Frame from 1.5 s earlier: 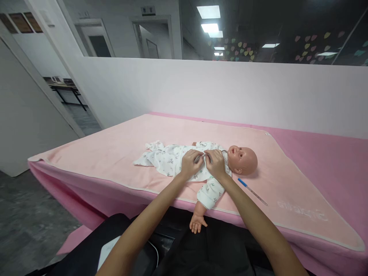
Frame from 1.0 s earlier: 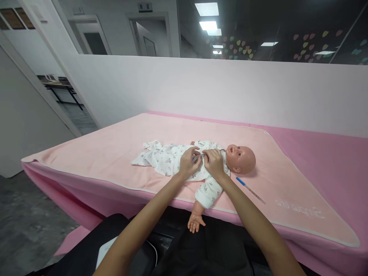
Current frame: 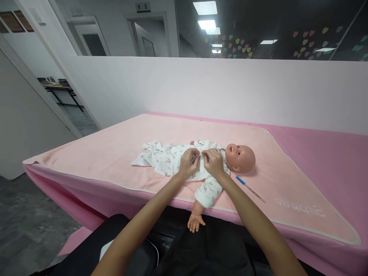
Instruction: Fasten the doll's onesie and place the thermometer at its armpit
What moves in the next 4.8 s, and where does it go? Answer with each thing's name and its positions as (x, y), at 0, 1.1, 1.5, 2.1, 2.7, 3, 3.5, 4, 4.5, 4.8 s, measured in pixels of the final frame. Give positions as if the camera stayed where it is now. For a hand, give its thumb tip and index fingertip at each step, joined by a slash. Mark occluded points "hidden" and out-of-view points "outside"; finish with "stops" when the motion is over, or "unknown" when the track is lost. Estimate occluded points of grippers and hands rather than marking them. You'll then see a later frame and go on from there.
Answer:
left hand: (198, 156)/(199, 154) (196, 161)/(199, 156) (185, 155)/(187, 156) (181, 155)/(187, 154) (188, 161)/(191, 158) stops
right hand: (206, 155)/(202, 155) (206, 154)/(202, 153) (204, 156)/(202, 156) (190, 159)/(190, 156) (192, 158)/(191, 158) stops

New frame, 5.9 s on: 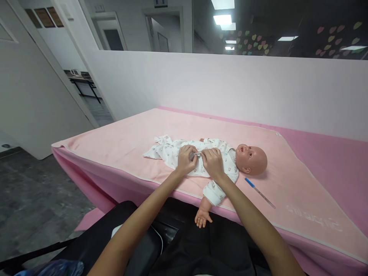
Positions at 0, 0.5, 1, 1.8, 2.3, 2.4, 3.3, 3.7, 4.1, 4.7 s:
left hand: (196, 154)/(197, 155) (196, 155)/(196, 156) (195, 153)/(193, 159) (193, 149)/(191, 149) (194, 149)/(193, 149) (193, 149)/(192, 149) (189, 146)/(190, 148) (190, 148)/(191, 146) (185, 147)/(187, 146) (193, 148)/(193, 151)

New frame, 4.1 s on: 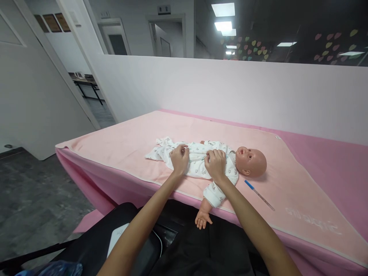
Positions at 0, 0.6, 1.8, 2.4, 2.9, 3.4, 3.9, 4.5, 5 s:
glass thermometer with blue cap: (259, 195) (259, 195) (260, 195) (266, 191) (262, 192) (277, 187) (301, 178) (295, 200) (260, 202)
left hand: (186, 149)/(188, 148) (194, 150)/(194, 153) (189, 151)/(192, 147) (187, 151)/(192, 147) (188, 152)/(193, 150) (188, 152)/(194, 151) (189, 153)/(194, 152) (189, 153)/(194, 152) (200, 153)/(206, 151)
right hand: (209, 156)/(206, 156) (209, 156)/(207, 156) (267, 201)/(267, 202) (268, 185)/(267, 194) (254, 186)/(252, 195) unknown

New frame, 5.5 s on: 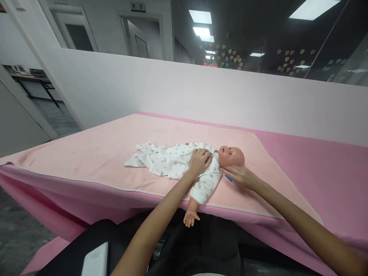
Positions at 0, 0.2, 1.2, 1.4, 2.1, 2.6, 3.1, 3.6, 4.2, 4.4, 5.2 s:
left hand: (211, 158)/(211, 157) (210, 157)/(211, 157) (207, 155)/(208, 156) (207, 156)/(208, 156) (207, 156)/(210, 155) (201, 154)/(204, 153) (198, 159)/(199, 159) (197, 158)/(198, 159) (199, 160)/(200, 158) (199, 158)/(200, 157) (185, 161)/(183, 159)
right hand: (231, 174)/(220, 171) (216, 159)/(207, 151) (208, 157)/(205, 151) (203, 157)/(204, 151) (209, 155)/(207, 149) (212, 156)/(207, 152) (212, 158)/(206, 155) (209, 159)/(204, 156) (205, 159)/(203, 160) stops

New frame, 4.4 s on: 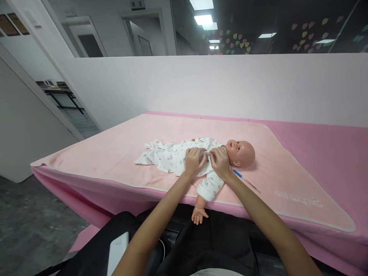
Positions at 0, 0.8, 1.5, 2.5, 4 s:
glass thermometer with blue cap: (247, 181) (247, 181) (247, 181) (247, 181) (249, 170)
left hand: (205, 153)/(206, 152) (191, 156)/(190, 155) (191, 154)/(191, 153) (190, 153)/(191, 153) (208, 143)/(208, 147)
right hand: (211, 154)/(209, 155) (212, 154)/(209, 156) (212, 154)/(209, 156) (210, 152)/(208, 153) (260, 176)/(256, 175)

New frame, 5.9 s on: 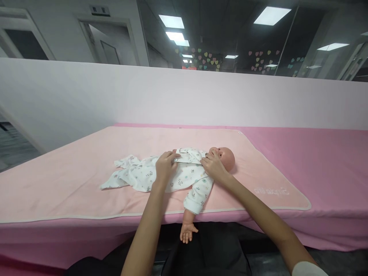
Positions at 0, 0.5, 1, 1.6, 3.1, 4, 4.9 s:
left hand: (174, 163)/(181, 159) (167, 141)/(174, 137) (193, 150)/(188, 153) (194, 152)/(188, 151) (194, 151)/(187, 154) stops
right hand: (208, 164)/(204, 167) (217, 149)/(216, 147) (226, 146)/(219, 151) (230, 149)/(219, 151) (231, 148)/(220, 152) (231, 148)/(220, 152) (232, 149)/(230, 149)

